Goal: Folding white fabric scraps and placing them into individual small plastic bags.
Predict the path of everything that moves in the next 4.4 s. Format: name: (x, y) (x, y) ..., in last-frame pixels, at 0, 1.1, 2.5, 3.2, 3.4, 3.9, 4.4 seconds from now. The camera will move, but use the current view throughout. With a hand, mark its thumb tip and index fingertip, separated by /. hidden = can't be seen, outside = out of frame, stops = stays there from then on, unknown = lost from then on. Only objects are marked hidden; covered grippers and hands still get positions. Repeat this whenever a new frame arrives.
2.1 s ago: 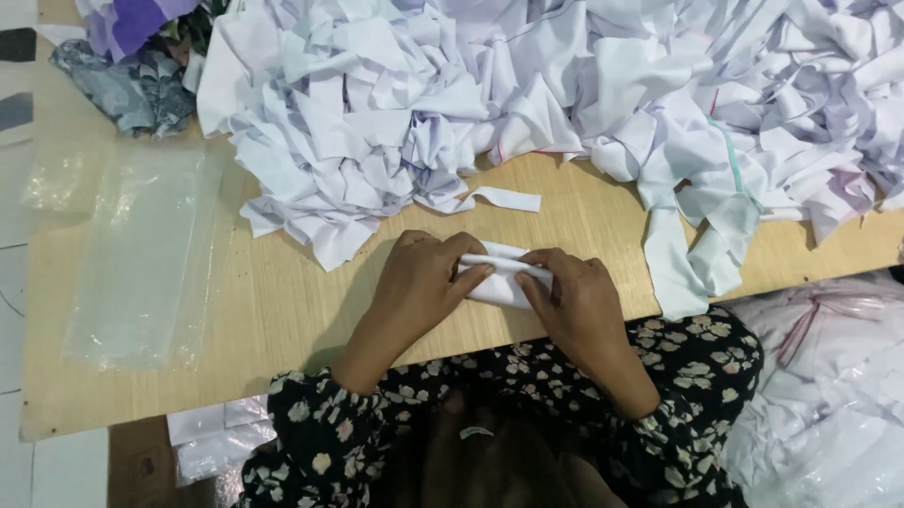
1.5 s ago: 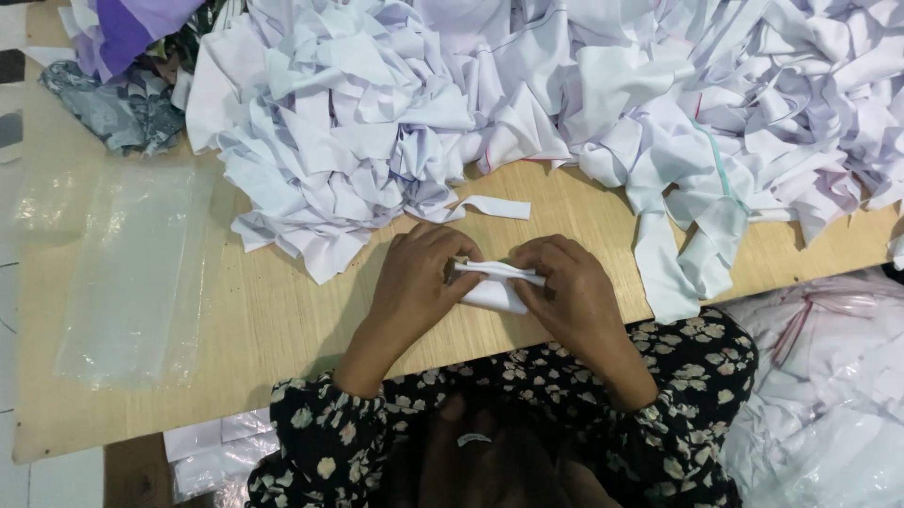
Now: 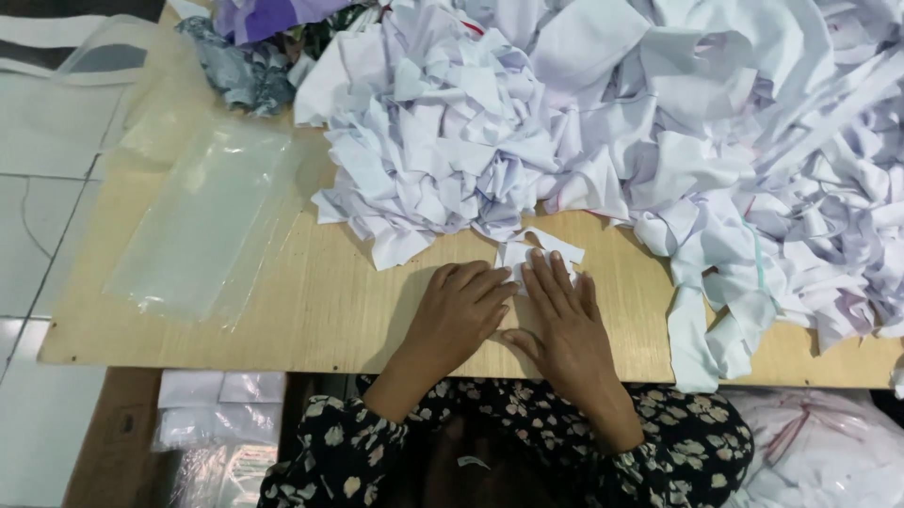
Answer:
small folded white fabric scrap: (517, 271) (522, 271) (522, 271) (536, 265) (539, 269) (525, 323) (511, 311)
clear plastic bag: (205, 223) (205, 223) (332, 315) (405, 295) (401, 293) (389, 301) (389, 301)
left hand: (510, 307)/(512, 289) (238, 323)/(112, 286) (359, 356)/(364, 325) (483, 375)/(477, 314) (477, 371)/(470, 310) (514, 330)/(521, 290) (488, 311)/(487, 268)
right hand: (497, 333)/(522, 265) (242, 315)/(223, 283) (414, 325)/(396, 324) (549, 272)/(555, 243) (551, 272)/(553, 252) (541, 324)/(539, 301) (536, 318)/(532, 297)

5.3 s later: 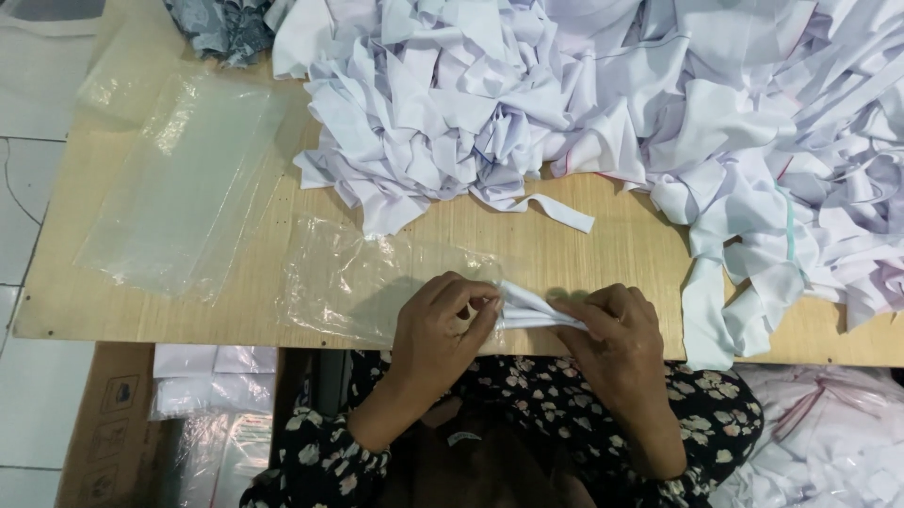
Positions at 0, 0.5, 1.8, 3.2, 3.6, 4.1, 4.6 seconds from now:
small folded white fabric scrap: (534, 309) (494, 308) (495, 368) (357, 247) (347, 233) (348, 242) (348, 242)
clear plastic bag: (393, 286) (427, 324) (506, 321) (416, 291) (414, 287) (418, 290) (402, 286)
white fabric scrap with red stitched edge: (605, 145) (605, 145) (605, 145) (605, 145) (605, 145) (605, 145) (628, 159)
left hand: (497, 302)/(498, 291) (491, 315)/(471, 224) (517, 304)/(515, 248) (440, 333)/(418, 275) (419, 343)/(398, 277) (509, 279)/(506, 229) (485, 270)/(485, 234)
right hand: (552, 325)/(553, 291) (526, 318)/(521, 295) (557, 306)/(556, 299) (489, 309)/(500, 267) (479, 324)/(480, 278) (538, 217)/(556, 176) (614, 195)/(635, 160)

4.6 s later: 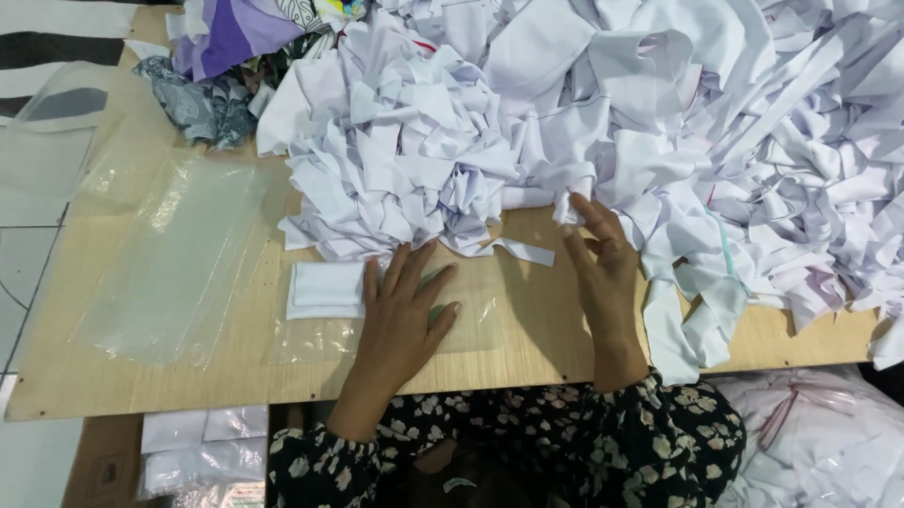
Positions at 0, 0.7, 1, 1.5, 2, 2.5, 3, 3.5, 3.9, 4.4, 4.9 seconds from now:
white fabric scrap with red stitched edge: (572, 195) (488, 305) (474, 293) (477, 284) (483, 349) (473, 341) (481, 329) (480, 332) (483, 335) (499, 334) (553, 328)
left hand: (457, 305)/(454, 272) (462, 339)/(429, 245) (442, 309)/(426, 253) (415, 289)/(410, 253) (455, 345)/(478, 308) (355, 342)/(346, 296) (396, 363)/(390, 331) (395, 348)/(394, 346) (404, 362)/(399, 335) (508, 400)/(498, 336) (584, 370)/(582, 310)
right hand: (561, 226)/(576, 194) (527, 302)/(521, 290) (532, 283)/(526, 260) (551, 274)/(550, 249) (469, 352)/(454, 313) (579, 347)/(572, 334) (588, 309)/(583, 285) (595, 308)/(582, 295) (587, 312)/(588, 292) (603, 314)/(610, 310) (650, 305)/(654, 298)

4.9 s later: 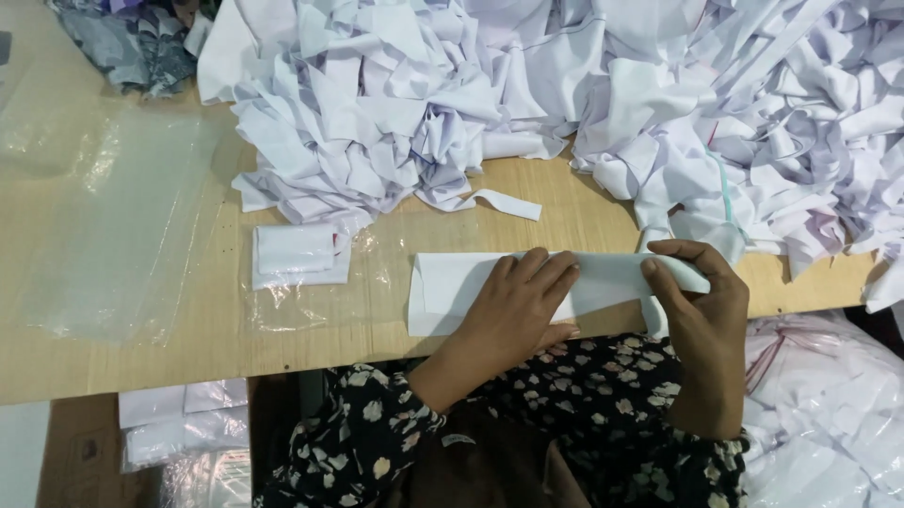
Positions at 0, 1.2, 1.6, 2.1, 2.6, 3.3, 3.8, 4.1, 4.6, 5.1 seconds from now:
white fabric scrap with red stitched edge: (544, 286) (489, 293) (493, 297) (535, 294) (542, 277) (537, 279) (538, 279) (540, 279) (543, 289) (547, 284)
left hand: (577, 329)/(574, 267) (448, 259)/(448, 239) (449, 264)/(447, 258) (490, 302)/(493, 284) (495, 312)/(504, 300) (515, 341)/(525, 278) (512, 294)/(513, 255) (512, 281)/(512, 242) (522, 326)/(518, 301) (521, 279)/(519, 257)
right hand: (648, 260)/(652, 252) (555, 276)/(570, 269) (536, 262)/(545, 260) (573, 254)/(573, 210) (485, 358)/(512, 298) (515, 326)/(515, 317) (554, 308)/(558, 283) (535, 318)/(556, 286) (553, 315)/(553, 308) (557, 281)/(562, 259)

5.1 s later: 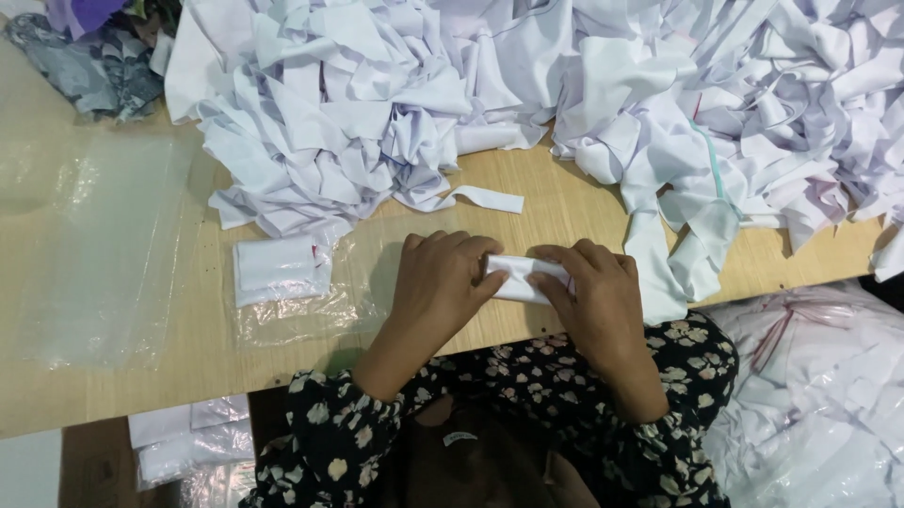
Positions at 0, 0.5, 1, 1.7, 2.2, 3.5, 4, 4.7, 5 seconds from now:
small folded white fabric scrap: (280, 270) (280, 270) (280, 270) (280, 270) (280, 270) (300, 272) (292, 277) (282, 279) (284, 278)
clear plastic bag: (349, 281) (349, 281) (349, 281) (349, 281) (349, 281) (355, 304) stops
white fabric scrap with red stitched edge: (525, 278) (525, 288) (481, 282) (433, 296) (496, 257) (446, 311) (398, 320) (351, 338) (356, 339)
left hand: (498, 275)/(496, 253) (526, 331)/(509, 278) (496, 316)/(473, 253) (448, 298)/(444, 283) (451, 291)/(424, 261) (440, 337)/(433, 331) (382, 344)/(377, 322) (360, 358)/(310, 308) (368, 358)/(311, 305)
right hand: (536, 274)/(540, 251) (544, 275)/(531, 274) (533, 284)/(528, 245) (475, 289)/(468, 294) (530, 273)/(530, 260) (453, 329)/(447, 321) (429, 321)/(428, 304) (410, 328)/(394, 322) (409, 335)/(408, 318)

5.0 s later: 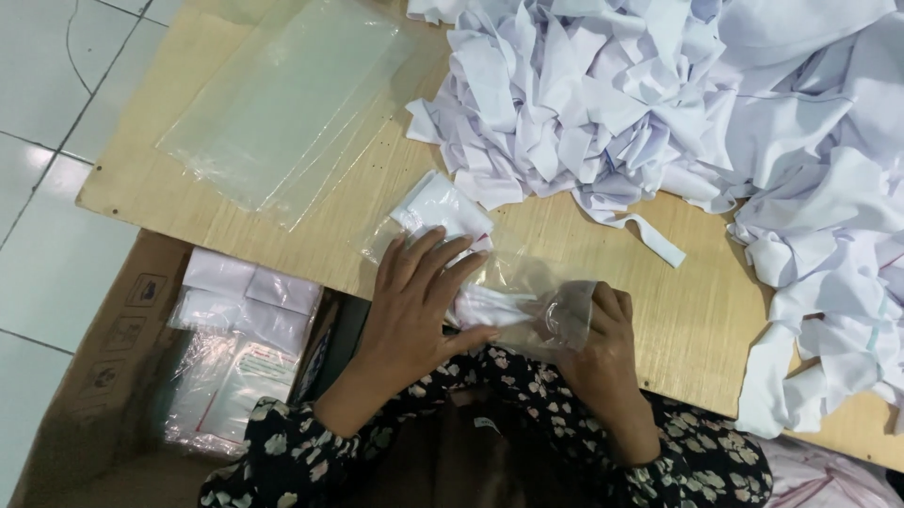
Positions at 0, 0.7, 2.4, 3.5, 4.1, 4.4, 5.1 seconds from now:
small folded white fabric scrap: (444, 213) (415, 217) (388, 218) (518, 207) stops
clear plastic bag: (483, 275) (453, 269) (475, 271) (522, 265) (494, 248) stops
white fabric scrap with red stitched edge: (494, 305) (429, 297) (349, 268) (500, 264) stops
crumpled white fabric scrap: (695, 183) (695, 183) (695, 183) (695, 183) (695, 183) (705, 173) (765, 161)
left hand: (501, 329)/(483, 254) (478, 333)/(485, 333) (504, 343)/(473, 258) (520, 361)/(519, 268) (488, 312)/(491, 260) (627, 276)/(657, 218) (676, 138)/(703, 68)
right hand: (527, 324)/(540, 309) (501, 326)/(503, 310) (571, 315)/(565, 298) (531, 335)/(563, 264) (640, 261)/(662, 222) (669, 192)/(682, 163) (823, 194)/(773, 184)

